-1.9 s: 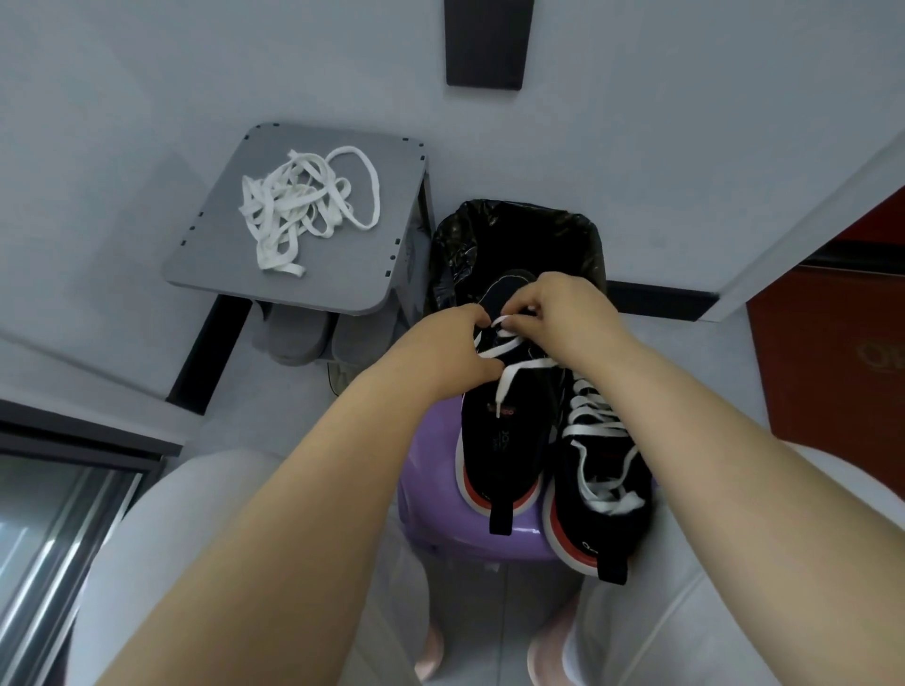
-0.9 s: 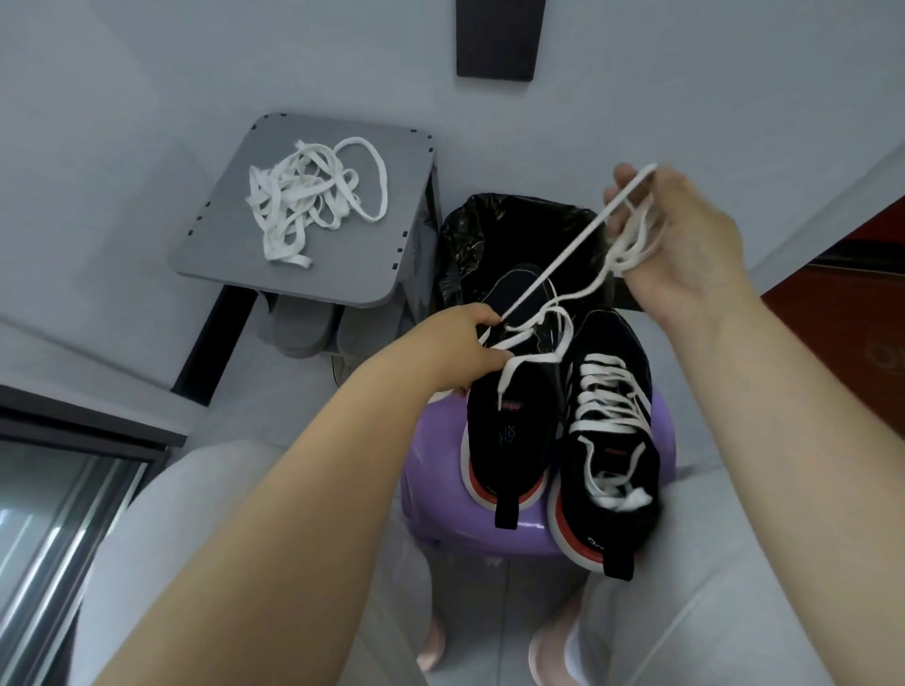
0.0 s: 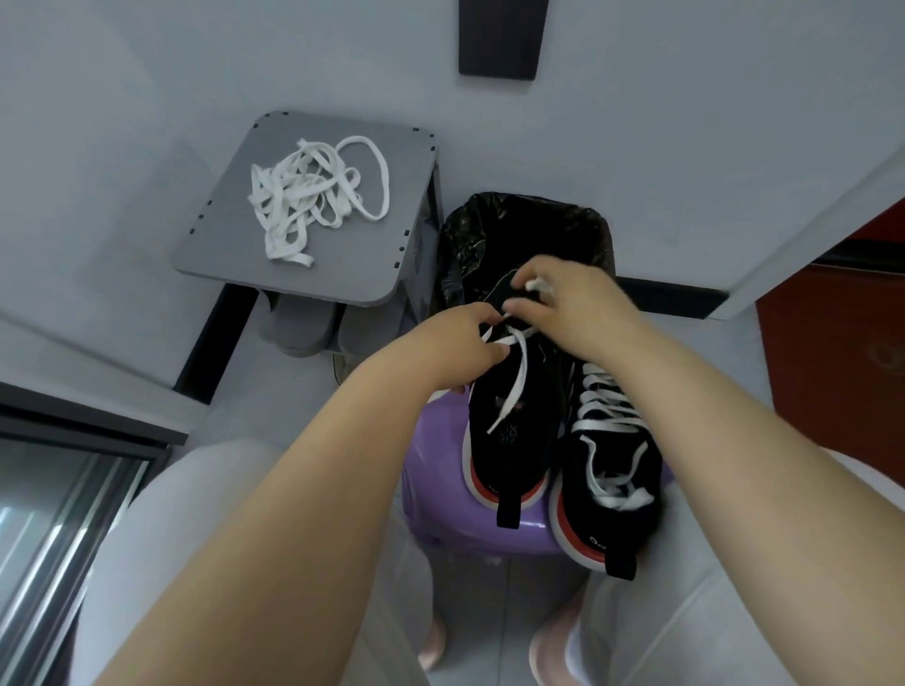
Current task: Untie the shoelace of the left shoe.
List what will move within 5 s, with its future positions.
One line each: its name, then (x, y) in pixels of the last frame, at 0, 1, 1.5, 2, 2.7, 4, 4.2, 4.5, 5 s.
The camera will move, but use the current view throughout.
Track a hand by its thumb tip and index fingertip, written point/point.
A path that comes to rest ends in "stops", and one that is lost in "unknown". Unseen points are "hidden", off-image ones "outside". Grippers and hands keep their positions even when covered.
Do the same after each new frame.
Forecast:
white shoelace: (520, 334) (570, 284) (560, 271) (558, 303) (591, 271) (559, 310) (561, 311) (606, 273) (566, 288)
right hand: (507, 301)/(513, 291) (543, 245)/(544, 251) (556, 252)/(553, 269) (533, 310)/(545, 315) (561, 250)/(560, 263) (540, 316)/(540, 319) (548, 318)/(547, 323) (610, 214)/(599, 219) (538, 284)/(544, 297)

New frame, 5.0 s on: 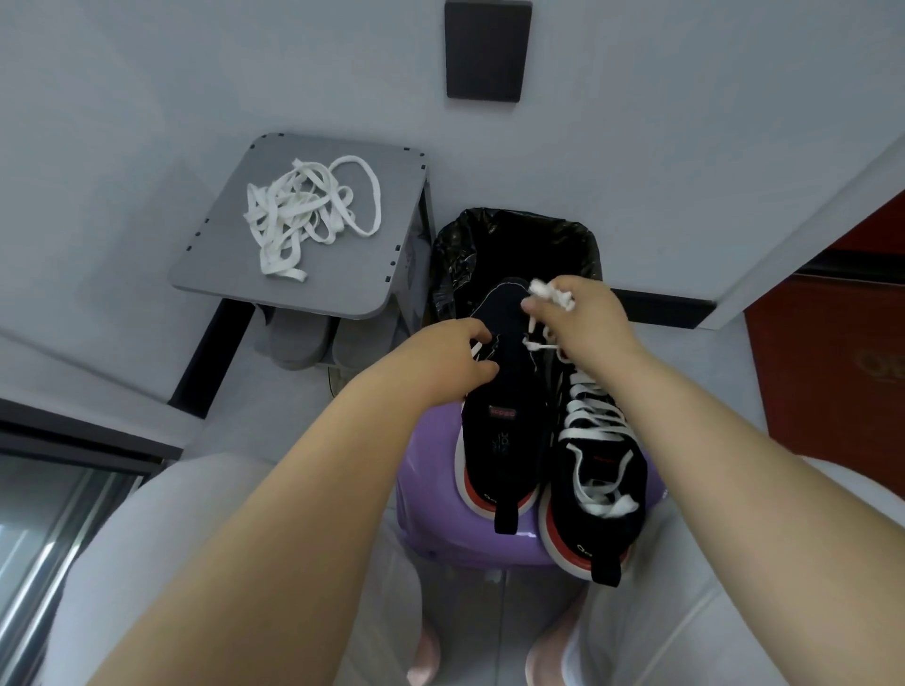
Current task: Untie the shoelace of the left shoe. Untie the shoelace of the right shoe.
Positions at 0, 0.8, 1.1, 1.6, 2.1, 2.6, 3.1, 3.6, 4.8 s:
white shoelace: (552, 300) (545, 264) (545, 311) hidden hidden hidden hidden hidden hidden
white shoelace: (594, 421) (594, 421) (594, 421) (594, 421) (571, 397) (577, 395) (576, 396) (571, 389) (590, 401)
left hand: (498, 361)/(495, 332) (477, 367)/(477, 349) (464, 368)/(466, 351) (450, 377)/(456, 363) (563, 415)/(536, 395) (553, 390)/(543, 395) (493, 363)/(485, 374) (452, 317)/(463, 308) (444, 248)/(479, 262)
right hand: (524, 296)/(530, 309) (538, 222)/(540, 237) (561, 238)/(568, 247) (625, 474)/(631, 447) (587, 423)/(585, 398) (600, 380)/(610, 395) (675, 381)/(682, 392) (692, 373)/(689, 338) (729, 315)/(746, 343)

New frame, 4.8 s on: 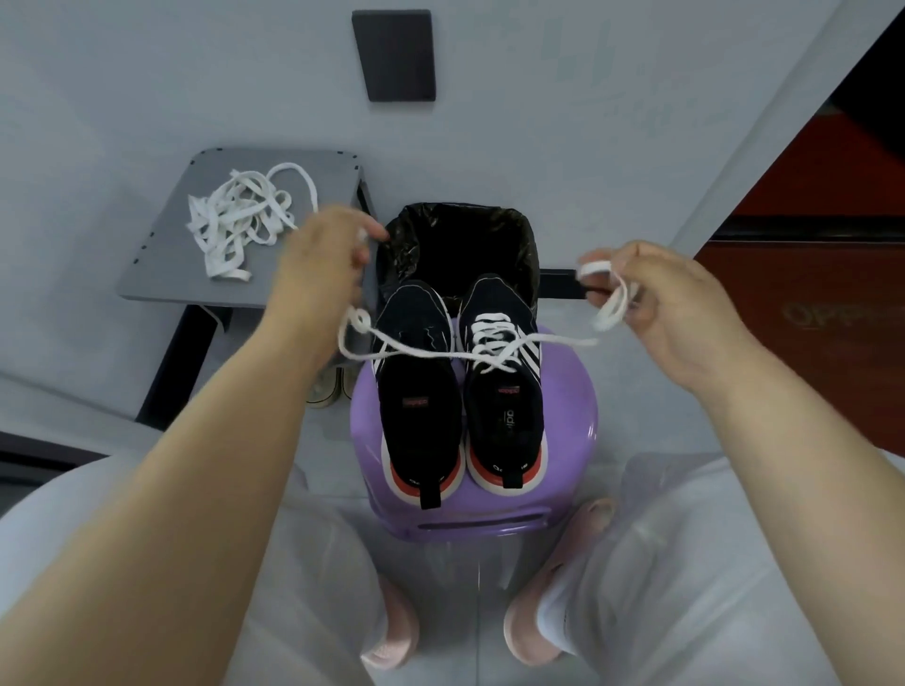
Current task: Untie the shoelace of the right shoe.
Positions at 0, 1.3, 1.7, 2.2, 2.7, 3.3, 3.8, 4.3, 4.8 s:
left hand: (354, 227)/(384, 236) (492, 355)/(487, 354) (478, 344)/(462, 343) (448, 302)/(451, 314) (414, 337)/(415, 286) (427, 257)/(439, 279) (462, 326)/(448, 327) (411, 249)/(415, 271) (441, 343)/(477, 330)
right hand: (603, 261)/(607, 279) (512, 333)/(516, 339) (537, 353)/(547, 357) (570, 340)/(573, 338) (587, 321)/(584, 274) (602, 260)/(607, 270) (609, 239)/(606, 254) (556, 291)/(563, 309) (543, 305)/(537, 315)

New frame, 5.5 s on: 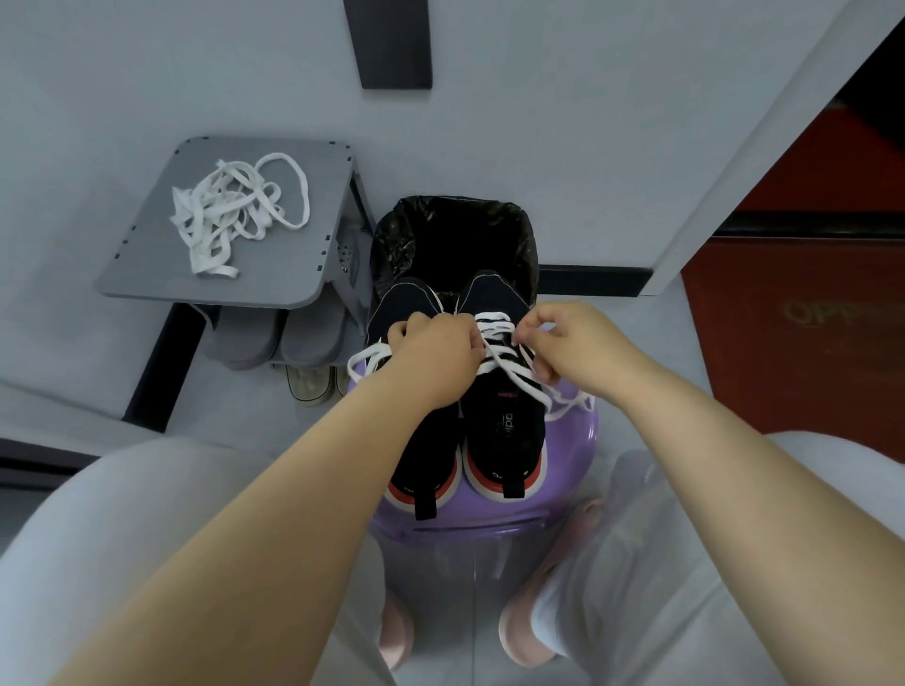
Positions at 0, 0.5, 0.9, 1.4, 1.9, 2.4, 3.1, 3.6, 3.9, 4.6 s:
white shoelace: (501, 351) (499, 347) (490, 346) (493, 345) (491, 340) (490, 340) (493, 341) (500, 339) stops
left hand: (478, 338)/(476, 340) (472, 329)/(476, 332) (463, 336)/(459, 342) (447, 330)/(424, 343) (408, 291)/(424, 298) (415, 316)/(400, 269) (398, 304)/(441, 278) (464, 340)/(474, 344) (417, 276)/(427, 289) (433, 266)/(437, 286)
right hand: (517, 330)/(514, 343) (520, 328)/(520, 338) (500, 349)/(520, 360) (507, 343)/(529, 360) (512, 345)/(532, 361) (528, 349)/(540, 369) (541, 337)/(524, 332) (534, 346)/(538, 362) (590, 283)/(585, 292) (589, 257)/(599, 274)

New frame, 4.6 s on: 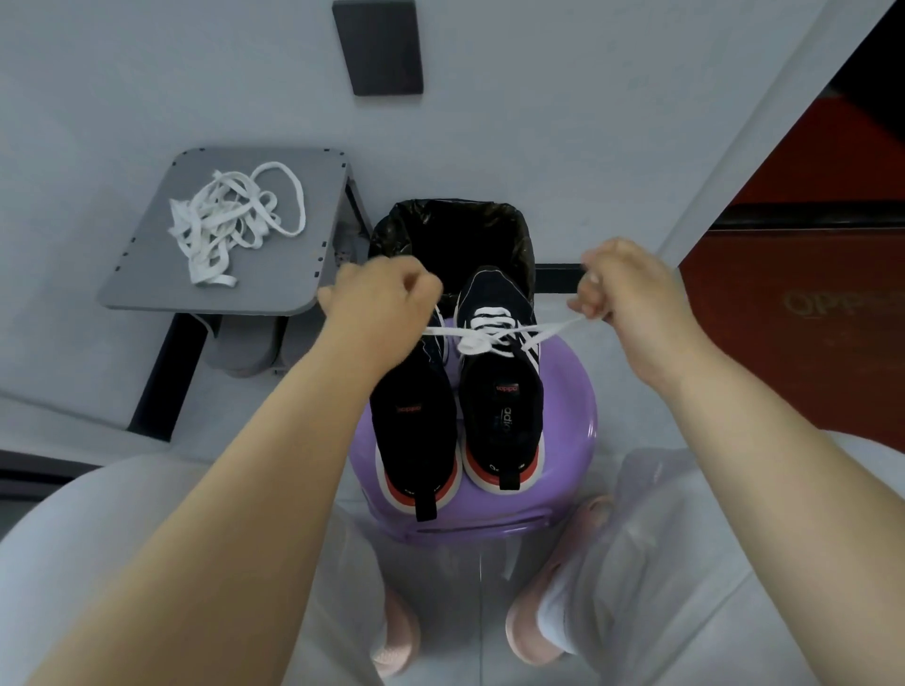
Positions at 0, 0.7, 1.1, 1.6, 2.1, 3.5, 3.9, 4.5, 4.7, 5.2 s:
left hand: (426, 270)/(432, 289) (485, 335)/(465, 358) (485, 337)/(485, 338) (494, 358)/(500, 329) (484, 313)/(448, 359) (467, 333)/(462, 342) (487, 329)/(479, 333) (480, 345)/(474, 338) (467, 347)/(465, 345) (466, 331)/(457, 336)
right hand: (580, 256)/(590, 273) (546, 335)/(560, 352) (534, 320)/(541, 332) (570, 259)/(582, 273) (531, 312)/(533, 328) (504, 312)/(501, 329) (492, 335)/(497, 339) (521, 332)/(515, 335) (509, 337)/(513, 349) (505, 346)/(524, 354)

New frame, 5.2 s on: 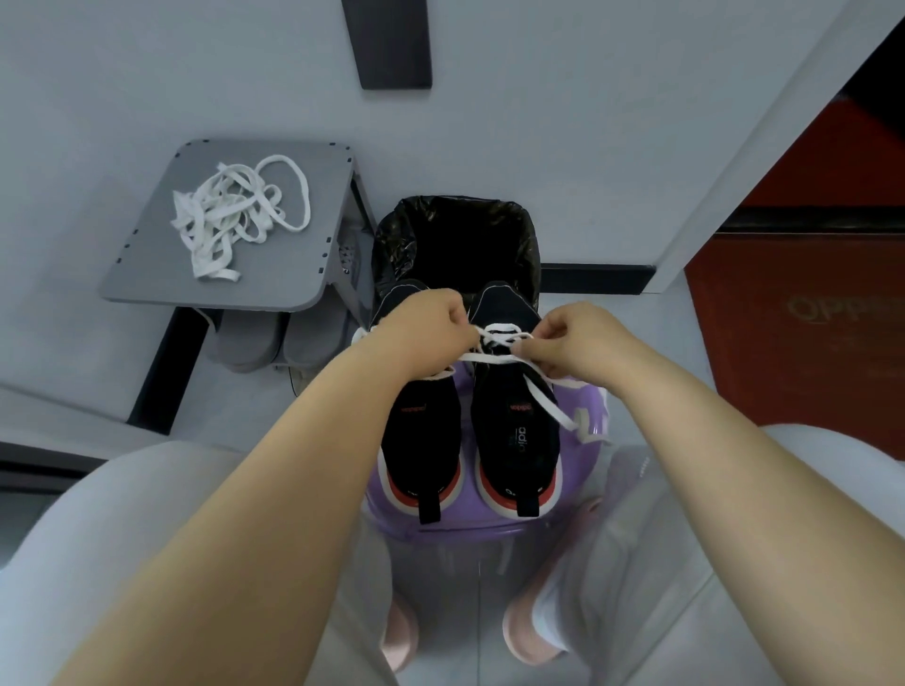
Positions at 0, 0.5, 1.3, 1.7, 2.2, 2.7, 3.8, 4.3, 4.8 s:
white shoelace: (499, 347) (500, 345) (490, 342) (488, 342) (492, 340) (500, 341) (489, 335) (486, 331) (496, 329)
left hand: (473, 331)/(464, 337) (454, 341)/(439, 353) (373, 271)/(355, 256) (417, 313)/(399, 321) (420, 296)/(443, 248) (448, 332)/(462, 336) (461, 332)/(462, 332) (401, 240)/(419, 248) (479, 326)/(454, 332)
right hand: (511, 347)/(530, 355) (525, 342)/(529, 342) (594, 327)/(571, 310) (574, 335)/(578, 344) (545, 329)/(523, 325) (558, 315)/(550, 325) (521, 338)/(529, 348) (524, 338)/(540, 350) (523, 312)/(519, 310)

